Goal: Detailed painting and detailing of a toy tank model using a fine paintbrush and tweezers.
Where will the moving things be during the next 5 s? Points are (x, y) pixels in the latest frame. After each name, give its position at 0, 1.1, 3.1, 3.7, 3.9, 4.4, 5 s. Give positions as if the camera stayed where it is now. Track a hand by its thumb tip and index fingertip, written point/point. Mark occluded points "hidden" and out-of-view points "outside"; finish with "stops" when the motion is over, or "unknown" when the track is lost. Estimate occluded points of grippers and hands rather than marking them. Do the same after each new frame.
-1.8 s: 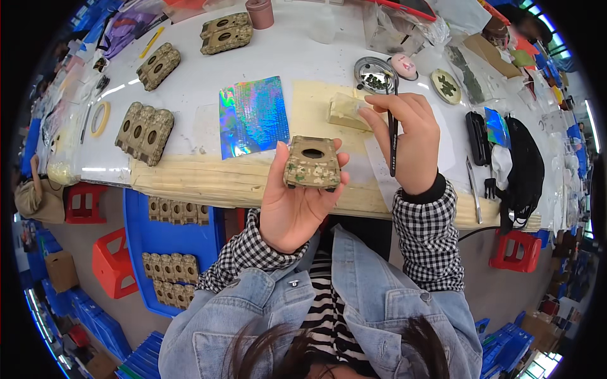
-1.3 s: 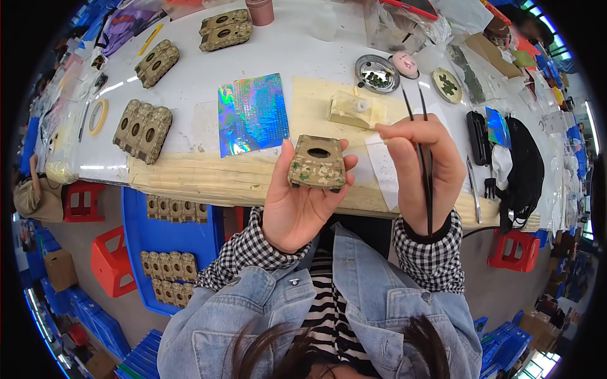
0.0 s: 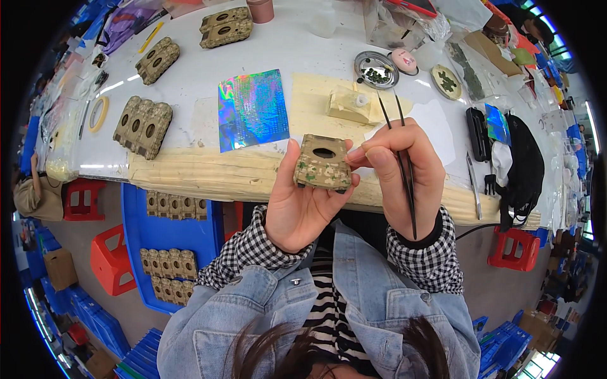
camouflage toy tank hull: (323, 163) (316, 170) hidden (349, 186) (349, 184) (350, 179) (345, 179)
black tweezers: hidden (447, 140) hidden hidden (436, 188) (456, 192) (443, 182)

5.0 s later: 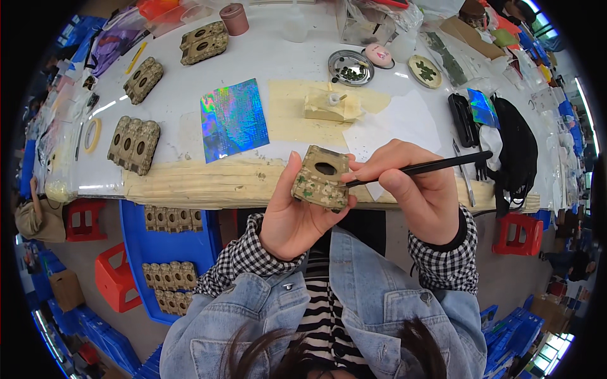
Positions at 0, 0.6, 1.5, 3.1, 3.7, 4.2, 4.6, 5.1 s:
black tweezers: (417, 169) (413, 170) (413, 175) (410, 172) (408, 172) (407, 171) (407, 163) (423, 151)
right hand: (379, 177)/(365, 176) (373, 179)/(363, 175) (367, 187)/(362, 175) (367, 182)/(360, 172) (368, 181)/(360, 171) (366, 180)/(359, 170) (376, 171)/(362, 166) (395, 149)/(382, 132)

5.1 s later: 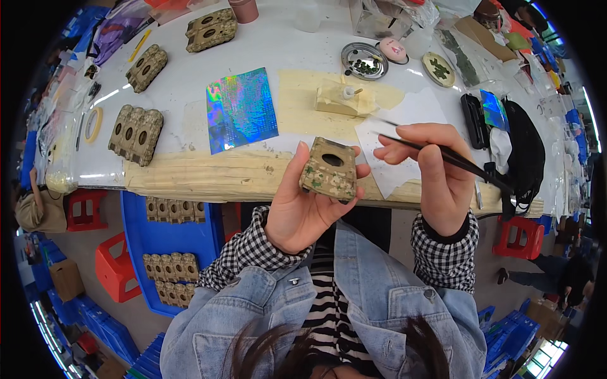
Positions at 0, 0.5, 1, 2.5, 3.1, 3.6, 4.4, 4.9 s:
camouflage toy tank hull: (329, 169) (311, 159) (307, 159) (312, 164) (302, 164) (322, 170) (361, 175) (360, 175)
black tweezers: (441, 153) (396, 114) (415, 119) (411, 139) (410, 104) (455, 168) (441, 151) (440, 151)
small wooden applicator stick: (358, 91) (358, 91) (366, 92) (362, 136) (357, 90) stops
left hand: (289, 144)/(353, 146) (275, 137)/(340, 138) (274, 138)/(340, 137) (279, 141)/(345, 142) (265, 141)/(336, 138) (282, 140)/(351, 136) (331, 144)/(375, 138) (333, 145)/(373, 138)
right hand: (413, 150)/(400, 131) (372, 99)/(377, 87) (381, 97)/(385, 90) (383, 118)/(377, 119) (389, 86)/(392, 71) (434, 160)/(434, 146) (425, 147)/(414, 147) (423, 147)/(412, 146)

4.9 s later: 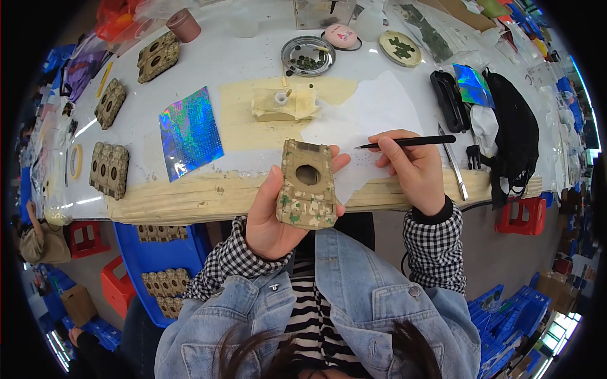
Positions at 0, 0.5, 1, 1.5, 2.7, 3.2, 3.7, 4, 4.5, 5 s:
camouflage toy tank hull: (307, 185) (307, 185) (308, 186) (308, 187) hidden (310, 184) (302, 178) (296, 180) stops
black tweezers: (406, 142) (406, 142) (406, 142) (407, 143) (407, 144) (411, 143) (416, 158) (398, 176) (391, 180) (390, 180)

